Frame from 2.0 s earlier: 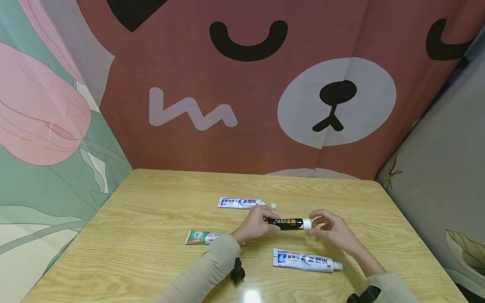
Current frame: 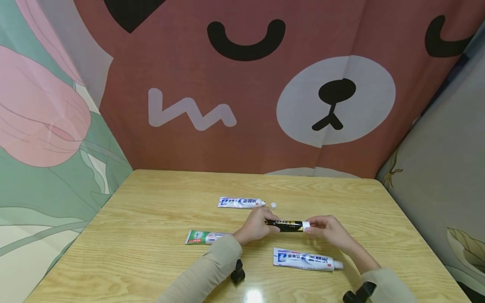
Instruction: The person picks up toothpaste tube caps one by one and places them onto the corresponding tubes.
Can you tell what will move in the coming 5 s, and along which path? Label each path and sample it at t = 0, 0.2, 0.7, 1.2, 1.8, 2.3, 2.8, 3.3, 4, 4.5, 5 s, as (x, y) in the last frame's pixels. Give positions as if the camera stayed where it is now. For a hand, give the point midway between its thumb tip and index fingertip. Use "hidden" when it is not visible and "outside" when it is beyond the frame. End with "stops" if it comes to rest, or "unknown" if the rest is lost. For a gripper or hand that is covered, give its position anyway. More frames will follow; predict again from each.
left hand: (283, 226) (282, 226) (279, 226) (275, 218) (255, 210) (238, 201) (234, 197) (234, 202) (233, 205) (233, 204) (234, 199)
right hand: (307, 228) (306, 228) (304, 228) (304, 230) (306, 219) (295, 206) (287, 201) (278, 202) (273, 206) stops

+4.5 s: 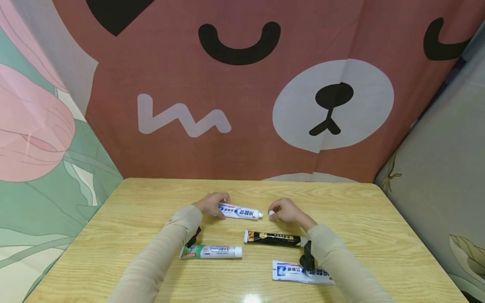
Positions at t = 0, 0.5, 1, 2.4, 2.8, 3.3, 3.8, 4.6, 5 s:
white and blue toothpaste tube: (238, 212) (238, 211) (240, 210) (241, 204) (242, 205) (244, 205) stops
left hand: (228, 213) (230, 208) (232, 206) (230, 200) (231, 201) (232, 201) stops
right hand: (271, 216) (272, 215) (274, 214) (274, 207) stops

